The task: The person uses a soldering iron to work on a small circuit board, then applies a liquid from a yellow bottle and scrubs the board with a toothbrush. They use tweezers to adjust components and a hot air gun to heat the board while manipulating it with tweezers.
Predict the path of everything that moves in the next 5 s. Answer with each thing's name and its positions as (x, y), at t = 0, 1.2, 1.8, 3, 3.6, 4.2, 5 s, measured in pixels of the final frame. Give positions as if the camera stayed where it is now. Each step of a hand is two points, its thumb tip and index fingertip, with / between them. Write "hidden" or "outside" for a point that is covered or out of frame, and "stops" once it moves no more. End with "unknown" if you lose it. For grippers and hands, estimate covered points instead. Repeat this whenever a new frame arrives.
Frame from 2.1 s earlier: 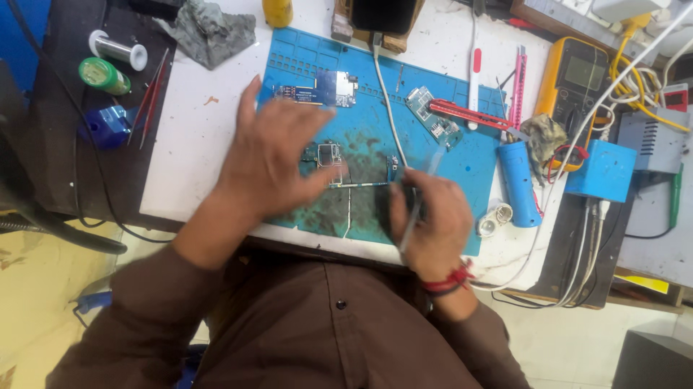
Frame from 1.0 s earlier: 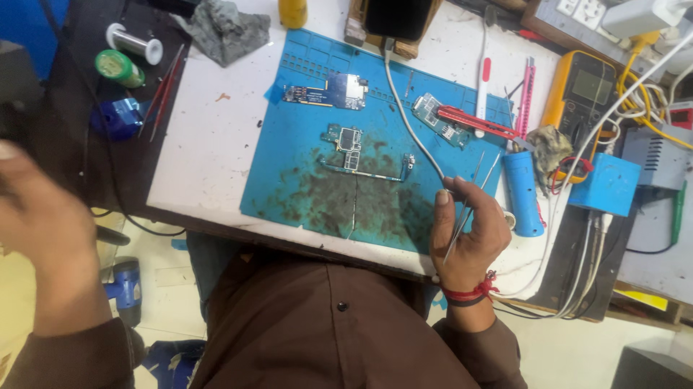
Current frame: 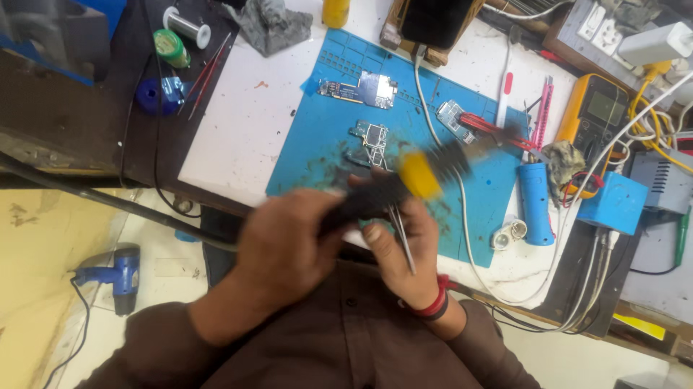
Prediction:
metal tweezers: (402, 234) (408, 236) (387, 212) (425, 189) (471, 166) (447, 158) (437, 161)
black and yellow hot air gun: (390, 189) (397, 206) (360, 169) (283, 93) (373, 33) (361, 24) (368, 27)
left hand: (338, 225)/(325, 193) (41, 96)/(25, 76) (325, 245)/(318, 222) (314, 61)/(302, 74) outside/(390, 33) outside/(383, 25) (414, 4)/(389, 29)
right hand: (368, 229)/(379, 180) (377, 221)/(380, 188) (346, 191)/(346, 153) (406, 179)/(414, 160) (449, 152)/(442, 135) (421, 160)/(424, 147) (415, 159)/(419, 147)

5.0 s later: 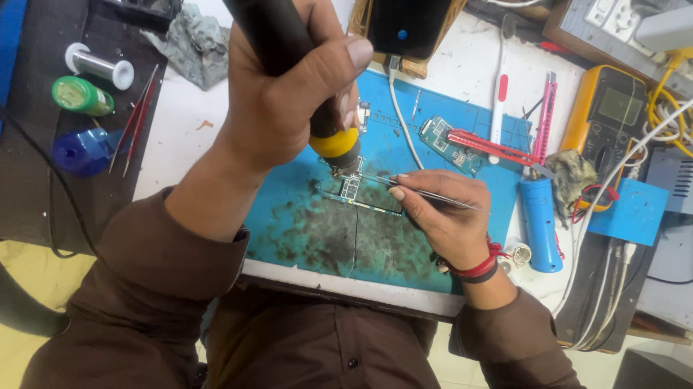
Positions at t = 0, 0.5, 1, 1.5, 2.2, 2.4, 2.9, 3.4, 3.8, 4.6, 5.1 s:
left hand: (357, 47)/(331, 79) (362, 47)/(330, 89) (359, 45)/(334, 77) (362, 49)/(333, 82) (362, 53)/(336, 85) (366, 58)/(338, 90) (372, 64)/(340, 95) (365, 57)/(341, 87) (366, 54)/(342, 84) unknown

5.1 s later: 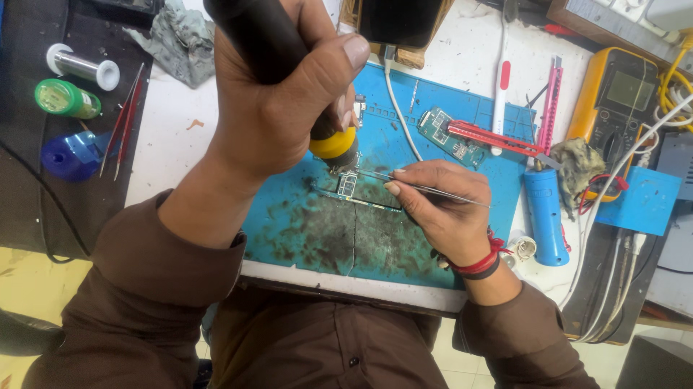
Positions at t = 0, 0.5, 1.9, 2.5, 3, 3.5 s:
metal tweezers: (423, 188) (424, 187) (425, 188) (429, 186) (441, 177) (440, 176)
left hand: (356, 48)/(330, 77) (358, 49)/(329, 87) (364, 52)/(335, 90) (351, 46)/(327, 88) (347, 42)/(327, 87) (339, 43)/(319, 87)
right hand: (394, 187)/(398, 174) (395, 187)/(398, 174) (395, 187)/(399, 174) (399, 186)/(404, 172) (410, 175)/(417, 161) (409, 174)/(416, 162)

